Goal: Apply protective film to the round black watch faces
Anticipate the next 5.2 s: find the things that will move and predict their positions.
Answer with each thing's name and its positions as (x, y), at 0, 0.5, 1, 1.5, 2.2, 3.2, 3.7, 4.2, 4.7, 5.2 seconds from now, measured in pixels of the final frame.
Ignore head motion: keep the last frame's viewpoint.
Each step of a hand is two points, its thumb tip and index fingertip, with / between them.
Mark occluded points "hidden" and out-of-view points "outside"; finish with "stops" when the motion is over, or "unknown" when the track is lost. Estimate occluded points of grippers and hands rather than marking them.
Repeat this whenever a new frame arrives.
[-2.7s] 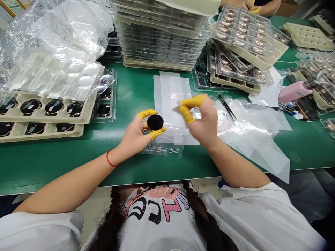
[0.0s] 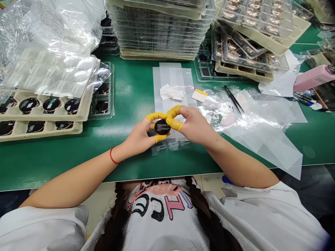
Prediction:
round black watch face: (162, 127) (161, 124) (160, 122) (161, 124) (160, 123) outside hidden hidden hidden hidden
white scraper card with yellow edge: (199, 96) (199, 95) (170, 109) (164, 110) (178, 120) (200, 101) stops
left hand: (168, 136)/(165, 119) (167, 132)/(162, 117) (167, 131)/(161, 116) (168, 133)/(163, 117) (167, 132)/(162, 117) (161, 124)/(160, 114) (161, 126)/(162, 117) (154, 114)/(160, 114) (162, 127)/(157, 106) (163, 127)/(158, 112)
right hand: (169, 121)/(168, 122) (199, 98)/(202, 91) (173, 111)/(172, 108) (167, 111)/(164, 111) (183, 120)/(178, 116) outside outside unknown

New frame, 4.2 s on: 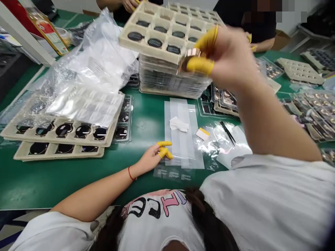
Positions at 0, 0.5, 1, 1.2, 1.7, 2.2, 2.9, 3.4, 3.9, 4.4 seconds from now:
round black watch face: hidden (168, 152) (168, 151) (168, 150) (165, 153) (165, 149) (163, 147) (166, 150) stops
small white wiping cloth: (179, 125) (179, 125) (179, 125) (179, 125) (163, 147) (166, 143) (176, 135) stops
clear sheet of printed protective films: (173, 174) (173, 174) (173, 174) (173, 174) (173, 174) (173, 174) (172, 162) (173, 164) (169, 173) (169, 173)
left hand: (169, 149)/(171, 146) (174, 159)/(169, 138) (175, 159)/(169, 144) (175, 160)/(168, 144) (173, 160)/(168, 147) (171, 156)/(166, 142) (170, 154)/(163, 141) (172, 157)/(166, 144) (173, 157)/(168, 142) (172, 158)/(169, 143)

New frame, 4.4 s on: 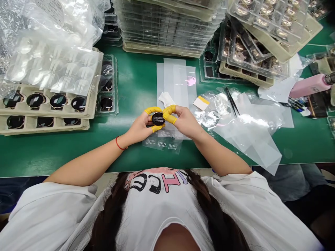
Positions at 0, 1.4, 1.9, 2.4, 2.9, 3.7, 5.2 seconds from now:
white scraper card with yellow edge: (201, 102) (201, 102) (199, 102) (168, 112) (162, 108) (167, 123) (160, 117)
right hand: (163, 116)/(164, 117) (164, 116)/(164, 117) (190, 106)/(192, 101) (174, 114)/(171, 111) (166, 109)/(162, 109) (171, 124)/(167, 122) (164, 119)/(162, 119)

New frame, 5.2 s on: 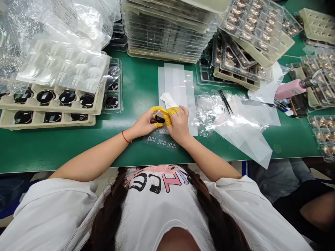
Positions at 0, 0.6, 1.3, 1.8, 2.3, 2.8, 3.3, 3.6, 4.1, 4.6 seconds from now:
round black watch face: (160, 118) (160, 116) (162, 120) (164, 122) (165, 122) (163, 120) stops
white scraper card with yellow edge: (163, 114) (169, 103) (189, 102) stops
right hand: (167, 116)/(164, 116) (175, 104)/(173, 102) (164, 116)/(162, 118) (165, 114)/(164, 119) (166, 112)/(166, 120) (165, 114)/(164, 119) (165, 114)/(165, 118) (166, 114)/(166, 118) (168, 110)/(167, 119) (165, 114)/(165, 118)

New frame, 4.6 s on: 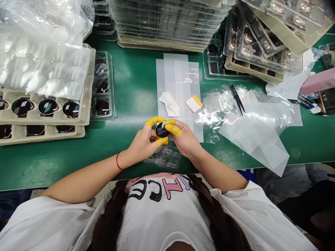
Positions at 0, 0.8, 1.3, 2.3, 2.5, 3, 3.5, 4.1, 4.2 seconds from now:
round black watch face: (162, 130) (158, 135) (158, 136) (162, 129) (163, 130) (162, 127) stops
left hand: (167, 139)/(163, 122) (164, 130)/(171, 123) (164, 131)/(171, 125) (167, 140)/(165, 121) (167, 141)/(166, 122) (165, 138)/(165, 117) (166, 138)/(164, 118) (166, 137)/(164, 116) (165, 136)/(163, 113)
right hand: (164, 124)/(164, 128) (157, 136)/(156, 134) (159, 137)/(157, 135) (164, 127)/(163, 128) (164, 125)/(165, 128) (181, 106)/(166, 124) (168, 121)/(165, 126) (158, 125)/(161, 123) (160, 122)/(164, 122)

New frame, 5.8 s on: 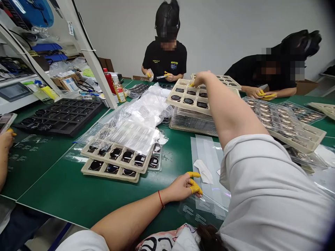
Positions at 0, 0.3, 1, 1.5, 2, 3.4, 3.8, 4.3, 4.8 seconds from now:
round black watch face: hidden (201, 77) (205, 184) (201, 190) (200, 188) (198, 184) (196, 181) (193, 175) (193, 175)
small white wiping cloth: (204, 172) (204, 172) (204, 172) (204, 172) (204, 169) (217, 181) stops
clear sheet of printed protective films: (202, 211) (202, 211) (202, 211) (202, 211) (202, 211) (203, 206) (203, 199) (201, 185) (202, 180)
left hand: (203, 191)/(200, 178) (203, 186)/(200, 177) (210, 194)/(203, 185) (209, 203)/(204, 182) (207, 201)/(200, 181) (206, 195)/(197, 177) (203, 190)/(195, 174) (201, 186)/(191, 166) (200, 186)/(193, 167)

